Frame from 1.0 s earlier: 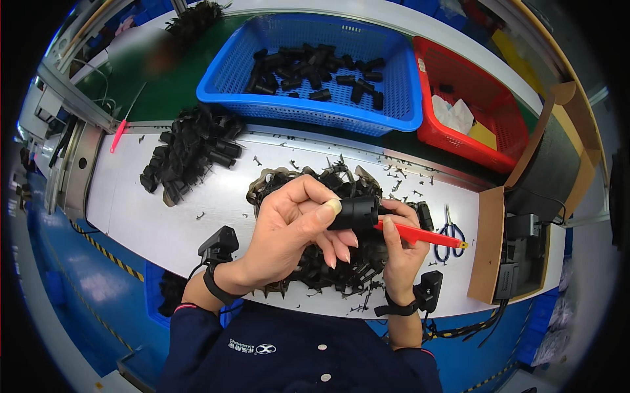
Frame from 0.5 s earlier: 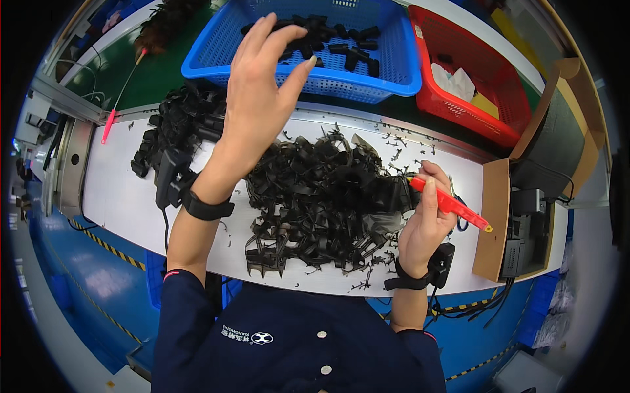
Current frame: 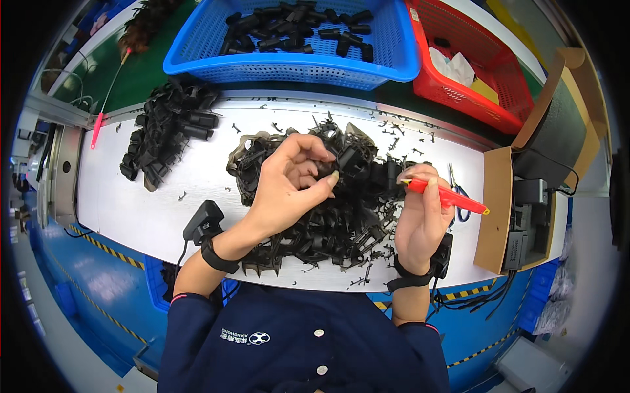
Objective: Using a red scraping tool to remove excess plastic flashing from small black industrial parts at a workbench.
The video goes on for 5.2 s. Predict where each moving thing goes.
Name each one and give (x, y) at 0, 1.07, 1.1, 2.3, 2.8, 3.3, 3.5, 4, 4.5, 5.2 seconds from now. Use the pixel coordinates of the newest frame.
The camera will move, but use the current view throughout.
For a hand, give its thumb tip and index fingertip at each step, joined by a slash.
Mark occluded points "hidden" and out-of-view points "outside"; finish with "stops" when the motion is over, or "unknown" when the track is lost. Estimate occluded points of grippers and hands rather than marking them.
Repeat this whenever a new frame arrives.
red scraping tool: (445, 196) (401, 212) (402, 211) (391, 251) (403, 200) (437, 200) (430, 208) (410, 207) (412, 223) (416, 192)
black cylindrical plastic part: (329, 169) (320, 177) (322, 180) hidden (320, 224) (324, 199) (329, 205) (337, 200) (339, 200) (310, 191)
black cylindrical plastic part: (350, 162) (342, 171) (346, 172) hidden hidden hidden hidden hidden hidden (377, 192)
left hand: (330, 178)/(326, 147) (326, 189)/(330, 173) (327, 191)/(331, 174) (363, 243)/(351, 229) (341, 244)/(343, 189) (321, 212)/(323, 179) (324, 214)/(330, 185) (327, 215)/(338, 189) (324, 218)/(338, 194) (303, 197)/(306, 171)
right hand: (428, 184)/(414, 179) (361, 212)/(356, 198) (367, 208)/(362, 192) (368, 196)/(372, 183) (381, 172)/(386, 165) (408, 177)/(405, 172) (416, 207)/(399, 199) (390, 208)/(374, 198) (364, 206)/(370, 189) (384, 177)/(386, 173)

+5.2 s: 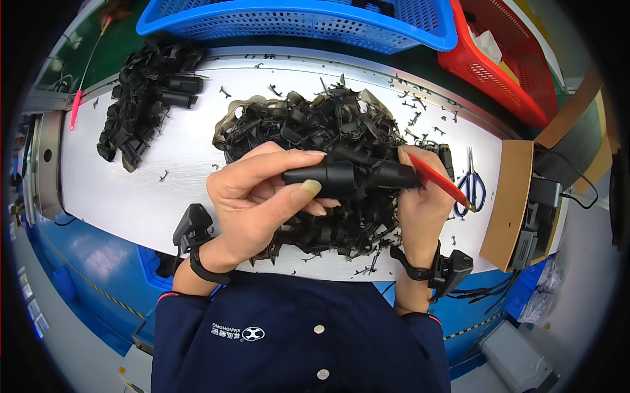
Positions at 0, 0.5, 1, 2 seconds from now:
red scraping tool: (439, 181) (430, 222) (443, 209) (439, 187)
black cylindrical plastic part: (321, 180) (336, 191) (344, 198) (342, 228)
black cylindrical plastic part: (394, 176) hidden hidden (377, 175)
left hand: (310, 187)/(316, 154) (325, 192)/(325, 167) (341, 213)/(340, 176) (333, 247)/(345, 214)
right hand: (404, 158)/(406, 154) (387, 218)/(371, 205) (419, 202)/(396, 192) (401, 157)/(400, 150)

